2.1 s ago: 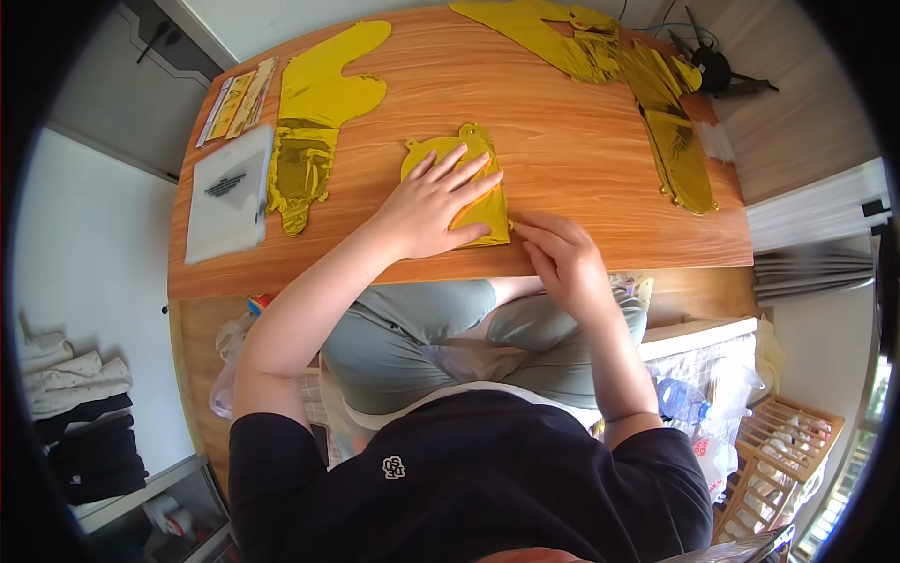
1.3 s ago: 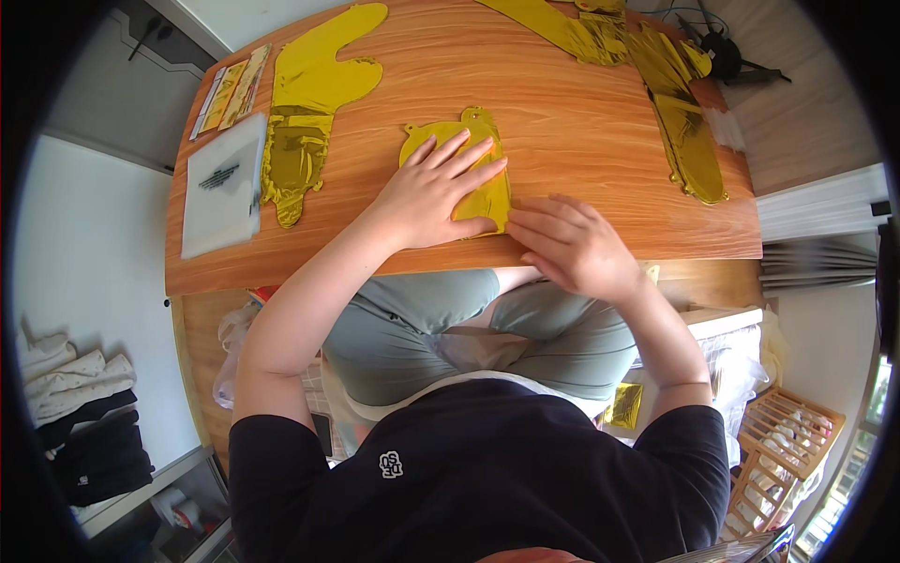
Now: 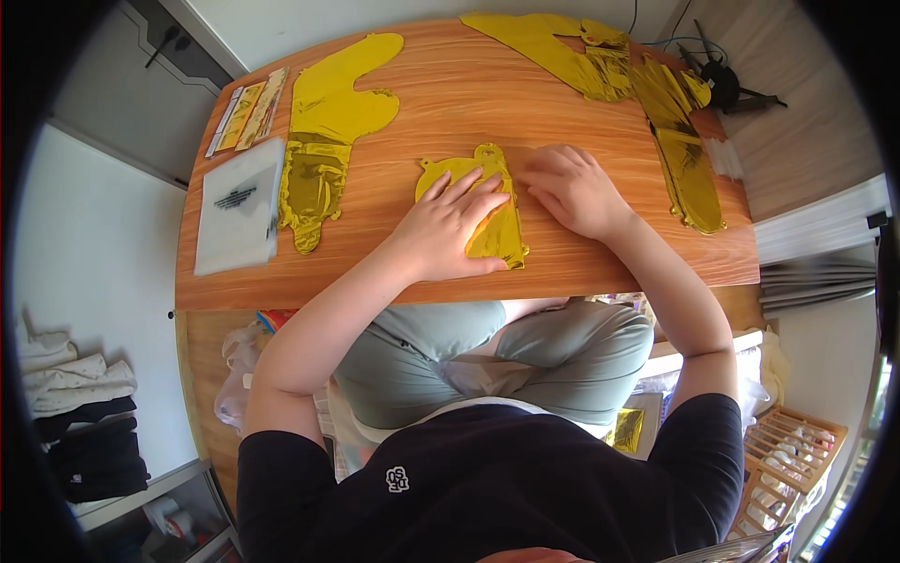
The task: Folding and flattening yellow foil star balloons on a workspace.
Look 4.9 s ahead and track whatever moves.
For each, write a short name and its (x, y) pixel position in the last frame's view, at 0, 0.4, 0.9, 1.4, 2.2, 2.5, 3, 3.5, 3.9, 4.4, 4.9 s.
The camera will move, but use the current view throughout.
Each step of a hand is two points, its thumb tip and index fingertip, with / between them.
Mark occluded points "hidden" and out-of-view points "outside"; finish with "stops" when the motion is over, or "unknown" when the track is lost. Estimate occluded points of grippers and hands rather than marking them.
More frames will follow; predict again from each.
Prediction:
left hand: (495, 264)/(502, 194) (499, 269)/(501, 196) (459, 191)/(455, 129) (408, 218)/(414, 205) (409, 211)/(413, 194) (436, 263)/(437, 199) (429, 273)/(434, 202) (408, 286)/(420, 268) (407, 296)/(421, 268) (406, 299)/(420, 269) (412, 301)/(419, 274)
right hand: (537, 197)/(520, 180) (529, 200)/(514, 183) (471, 196)/(473, 153) (441, 224)/(462, 173) unknown

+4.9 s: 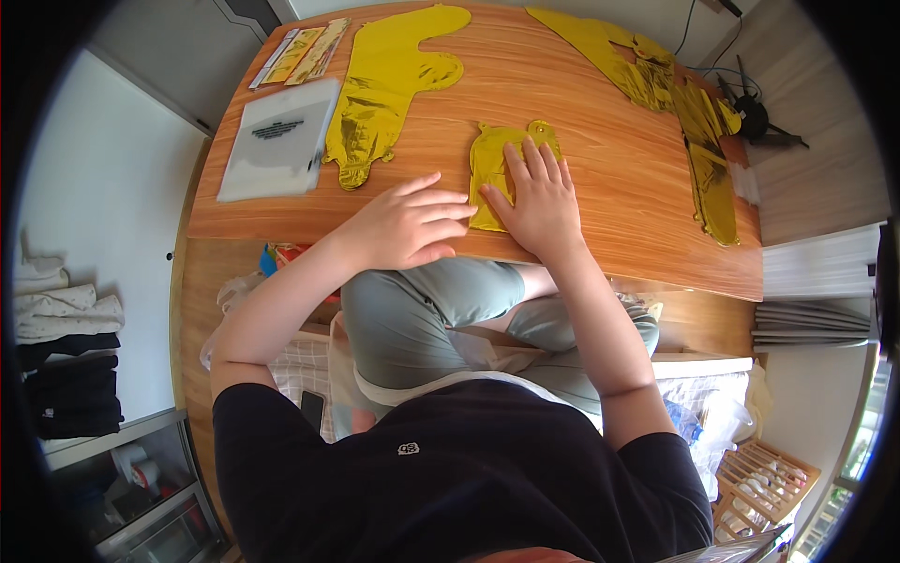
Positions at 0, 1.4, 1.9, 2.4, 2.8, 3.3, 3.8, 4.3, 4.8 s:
small folded gold foil balloon: (510, 179) (519, 199) (526, 274) (537, 209) (539, 221) (541, 225) stops
left hand: (449, 254)/(460, 229) (521, 232)/(532, 167) (492, 272)/(530, 243) (514, 189)/(502, 139) (545, 202)/(573, 171) (546, 207)/(572, 166) stops

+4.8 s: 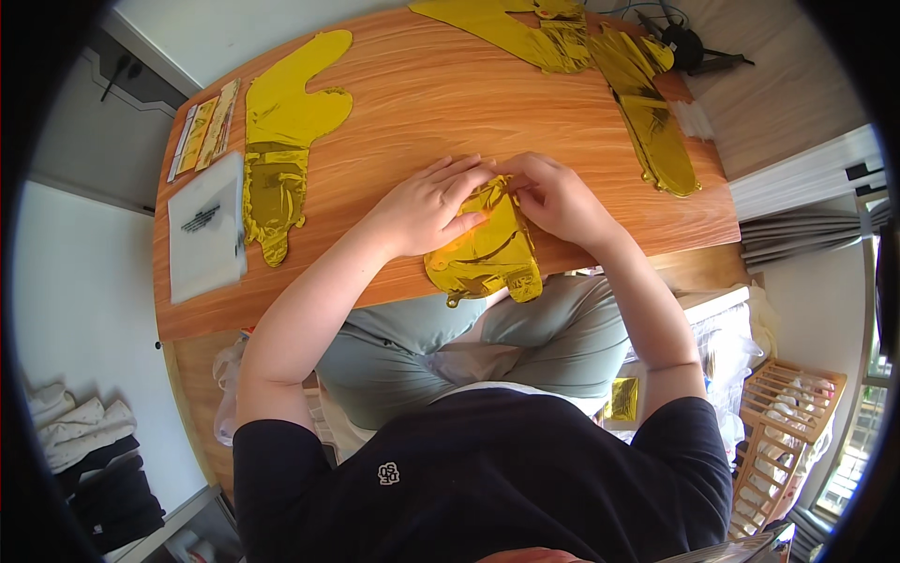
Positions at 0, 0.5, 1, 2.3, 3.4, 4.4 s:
left hand: (481, 216)/(488, 169) (479, 217)/(489, 169) (480, 217)/(484, 173) (480, 219)/(478, 183) (484, 223)/(492, 178) (466, 173)/(485, 149)
right hand: (517, 190)/(499, 168) (519, 205)/(504, 195) (510, 176)/(498, 164) (512, 191)/(500, 180) (521, 206)/(507, 196) (513, 215)/(503, 204)

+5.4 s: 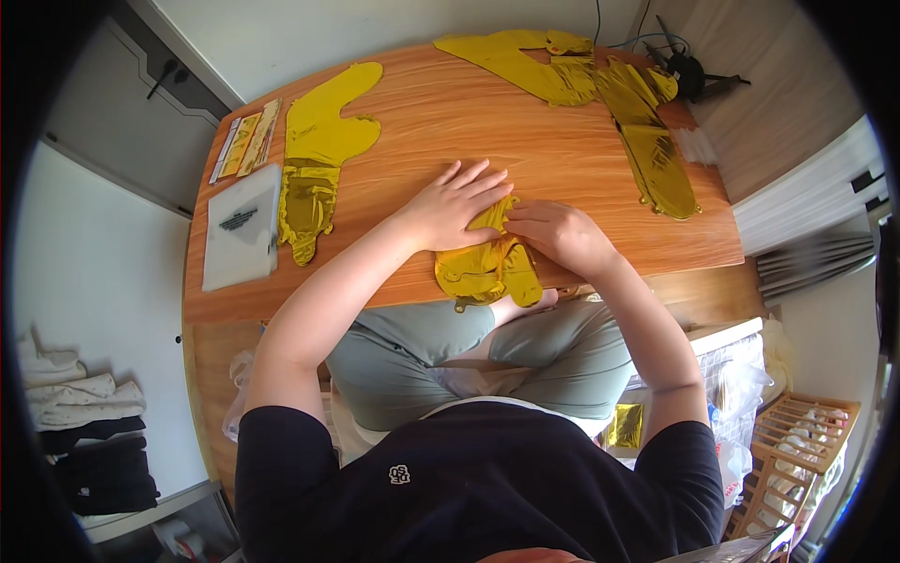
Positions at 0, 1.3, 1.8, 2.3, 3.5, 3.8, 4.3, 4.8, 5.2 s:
left hand: (489, 236)/(508, 185) (470, 215)/(506, 184) (479, 300)/(484, 247) (452, 273)/(457, 261) (464, 246)/(472, 202) (463, 233)/(466, 189) (464, 250)/(461, 214) (474, 249)/(486, 208) unknown
right hand: (527, 237)/(514, 225) (513, 228)/(511, 216) (531, 240)/(516, 229) (532, 237)/(518, 228) (491, 219)/(507, 219) (491, 218)/(506, 218) (501, 253)/(497, 235) (502, 249)/(499, 237) (517, 219)/(514, 209)

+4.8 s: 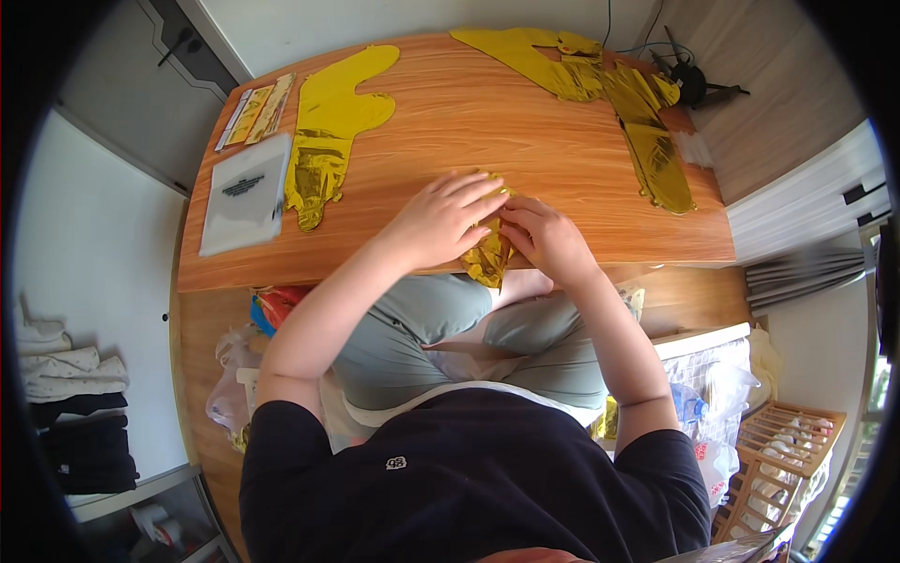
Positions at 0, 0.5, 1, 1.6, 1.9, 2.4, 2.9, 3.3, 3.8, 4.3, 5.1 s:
small folded gold foil balloon: (482, 229) (491, 227) (497, 230) (500, 230) (495, 224) (497, 219) (487, 225) stops
right hand: (508, 227)/(506, 215) (524, 200)/(521, 191) (513, 203)/(524, 197) (510, 199)/(531, 195) (523, 209)/(523, 199) (511, 261)/(503, 247) (505, 212)/(505, 205) (506, 213)/(502, 206) (505, 210)/(500, 200) (506, 209)/(500, 186) (516, 237)/(513, 221)

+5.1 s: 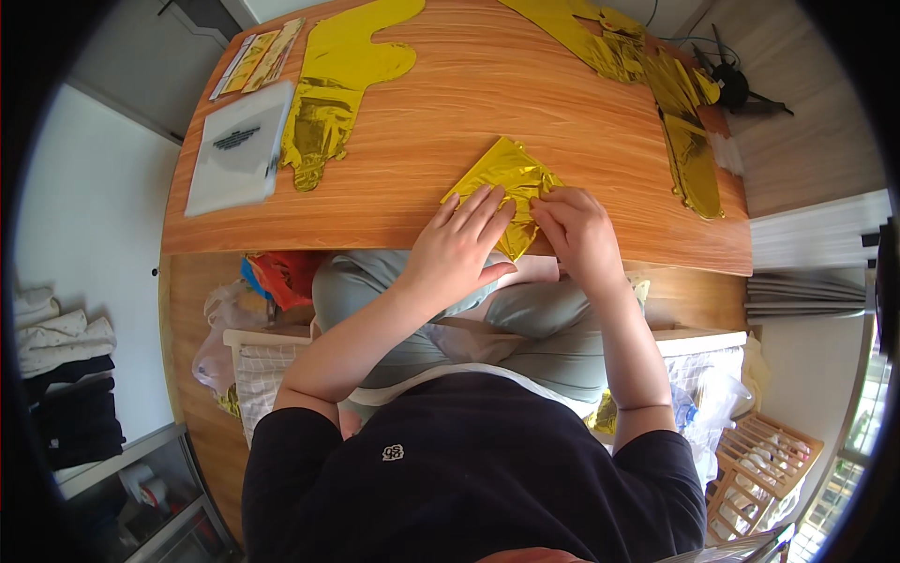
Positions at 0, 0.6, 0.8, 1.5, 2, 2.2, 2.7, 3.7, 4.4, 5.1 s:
left hand: (511, 269)/(509, 206) (532, 272)/(521, 207) (535, 277)/(521, 206) (498, 220)/(504, 196) (497, 221)/(500, 199) (497, 221)/(501, 200) (501, 223)/(501, 200) (487, 171)/(485, 147) (471, 172)/(467, 132) (481, 188)/(485, 142)
right hand: (540, 219)/(539, 201) (545, 215)/(544, 200) (547, 214)/(543, 198) (529, 235)/(531, 218) (521, 232)/(525, 223) (523, 233)/(523, 223) (526, 226)/(524, 218) (513, 177)/(532, 159) (520, 171)/(523, 152) (516, 178)/(507, 167)

